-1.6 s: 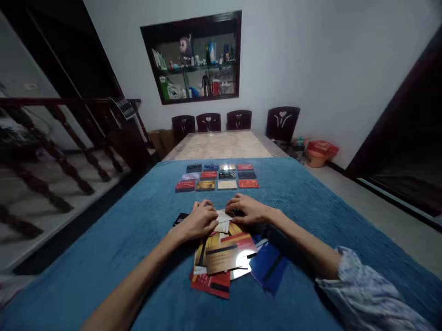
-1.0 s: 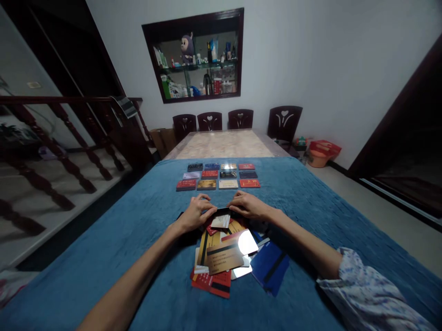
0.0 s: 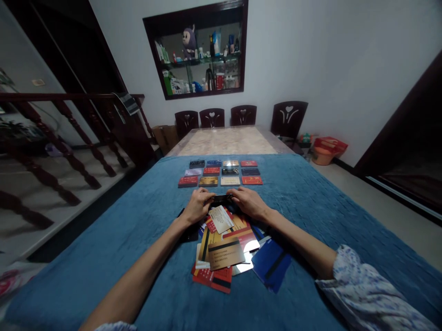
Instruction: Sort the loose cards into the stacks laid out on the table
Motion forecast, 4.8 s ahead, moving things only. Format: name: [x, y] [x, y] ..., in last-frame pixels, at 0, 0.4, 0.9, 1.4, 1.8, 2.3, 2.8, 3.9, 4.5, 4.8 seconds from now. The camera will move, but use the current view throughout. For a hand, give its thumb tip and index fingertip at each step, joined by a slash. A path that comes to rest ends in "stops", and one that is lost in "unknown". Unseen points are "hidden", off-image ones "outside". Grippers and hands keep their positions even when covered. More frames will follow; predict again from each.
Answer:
black card with gold lettering: [220, 200] [222, 198] [222, 197] [222, 193] [224, 193] [228, 185] [231, 175] [230, 170] stops
left hand: [210, 200]/[217, 197] [210, 200]/[216, 193] [211, 201]/[217, 193] [212, 202]/[216, 187] [214, 201]/[219, 187] [218, 193]/[225, 181] [222, 182]/[227, 174] [221, 177]/[225, 173] stops
right hand: [234, 199]/[227, 195] [236, 204]/[225, 191] [234, 202]/[226, 191] [234, 201]/[225, 187] [236, 200]/[228, 186] [238, 194]/[232, 181] [240, 182]/[234, 173] [237, 176]/[235, 171] stops

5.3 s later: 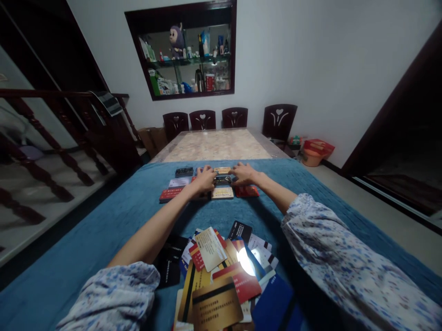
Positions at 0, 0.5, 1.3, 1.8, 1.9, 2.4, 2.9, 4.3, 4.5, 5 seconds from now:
gold card with black stripe: [216, 305] [216, 305] [216, 305] [212, 297] [215, 293] [221, 280] [235, 264] [240, 232] [240, 230] [240, 222]
left hand: [211, 184]/[217, 180] [216, 192]/[219, 195] [214, 221]/[223, 222] [210, 227]/[214, 227] [210, 228]/[215, 227] [212, 238]/[219, 238] [227, 275]/[233, 265] [226, 233]/[232, 234] [226, 232]/[232, 232] [223, 229]/[232, 227]
right hand: [232, 184]/[230, 176] [240, 185]/[239, 188] [239, 228]/[237, 228] [229, 311]/[221, 296] [231, 307]/[223, 293] [238, 289]/[227, 280] [250, 266]/[237, 261] [252, 233]/[248, 234] [249, 232]/[248, 234] [253, 220]/[250, 219]

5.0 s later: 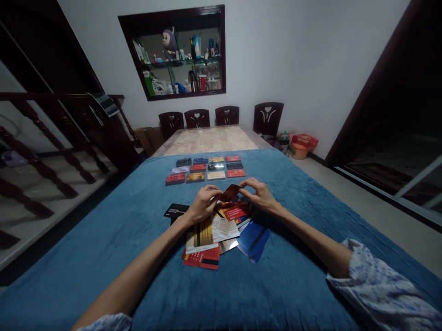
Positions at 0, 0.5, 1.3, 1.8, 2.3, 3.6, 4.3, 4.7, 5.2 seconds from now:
gold card with black stripe: [230, 193] [229, 190] [218, 196] [218, 195] [217, 195] [207, 190] [197, 179] [195, 176] [195, 175]
left hand: [218, 198]/[224, 197] [215, 195]/[220, 194] [210, 199]/[215, 191] [206, 200]/[213, 193] [205, 201]/[213, 191] [199, 199]/[203, 187] [190, 188]/[195, 178] [187, 185]/[193, 176] [189, 184]/[193, 178]
right hand: [239, 189]/[238, 190] [233, 184]/[229, 184] [225, 192]/[220, 191] [229, 197]/[222, 190] [229, 198]/[220, 188] [217, 196]/[214, 185] [207, 186]/[206, 181] [204, 183]/[204, 178] [204, 182]/[204, 179]

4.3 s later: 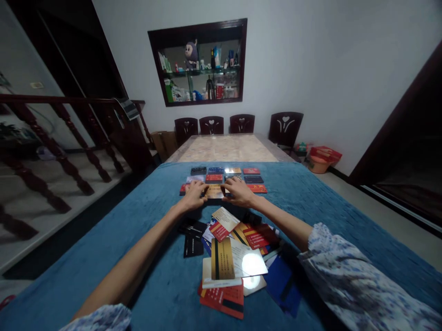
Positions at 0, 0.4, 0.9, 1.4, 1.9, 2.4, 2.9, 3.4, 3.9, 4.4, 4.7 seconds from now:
left hand: [205, 199]/[210, 188] [202, 195]/[208, 186] [203, 194]/[208, 187] [201, 194]/[207, 187] [201, 195]/[207, 191] [199, 193]/[207, 184] [196, 204]/[203, 195] [187, 215]/[195, 211] [185, 232]/[192, 224] stops
right hand: [223, 199]/[223, 193] [220, 195]/[220, 189] [220, 194]/[219, 190] [219, 194]/[218, 190] [218, 194]/[219, 190] [221, 193]/[218, 185] [223, 194]/[219, 190] [210, 210]/[208, 206] [200, 234]/[201, 223] [198, 244]/[200, 228] [198, 239]/[200, 230]

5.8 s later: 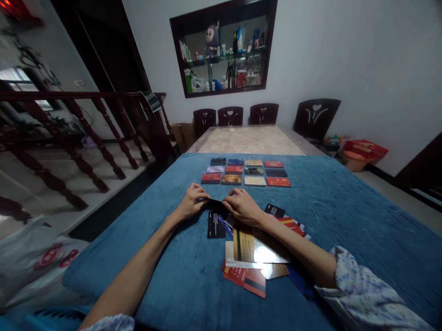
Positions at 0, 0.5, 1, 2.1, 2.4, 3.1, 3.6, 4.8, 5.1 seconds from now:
black card with white lettering: [217, 204] [218, 198] [219, 197] [216, 200] [217, 199] [215, 200] [217, 200] [217, 178] [217, 171]
left hand: [208, 201]/[211, 201] [208, 200]/[211, 197] [216, 203]/[218, 200] [206, 203]/[208, 198] [205, 204]/[210, 197] [207, 209]/[211, 194] [207, 208]/[212, 195] [207, 184]/[213, 177] [208, 177]/[213, 171]
right hand: [222, 203]/[223, 206] [227, 206]/[226, 205] [225, 202]/[224, 204] [226, 199]/[223, 198] [228, 202]/[223, 195] [227, 207]/[223, 193] [227, 208]/[225, 194] [224, 185]/[223, 177] [223, 178]/[223, 170]

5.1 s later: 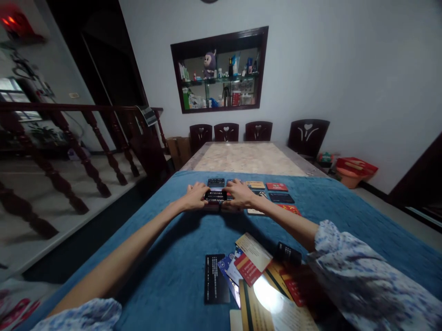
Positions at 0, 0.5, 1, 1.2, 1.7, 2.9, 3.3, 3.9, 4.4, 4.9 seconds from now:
black card with white lettering: [216, 196] [217, 184] stops
left hand: [205, 202]/[211, 194] [208, 190]/[212, 184] [208, 186]/[211, 181] [208, 185]/[211, 181] [208, 186]/[213, 183] [208, 186]/[215, 182] [204, 185]/[211, 177] [206, 189]/[208, 191] [217, 209]/[222, 211] [241, 241]/[251, 239]
right hand: [223, 204]/[222, 194] [225, 190]/[223, 184] [224, 186]/[222, 180] [223, 186]/[222, 180] [225, 185]/[222, 182] [224, 188]/[223, 182] [223, 184]/[221, 176] [226, 187]/[225, 190] [240, 208]/[239, 211] [258, 235]/[254, 233]

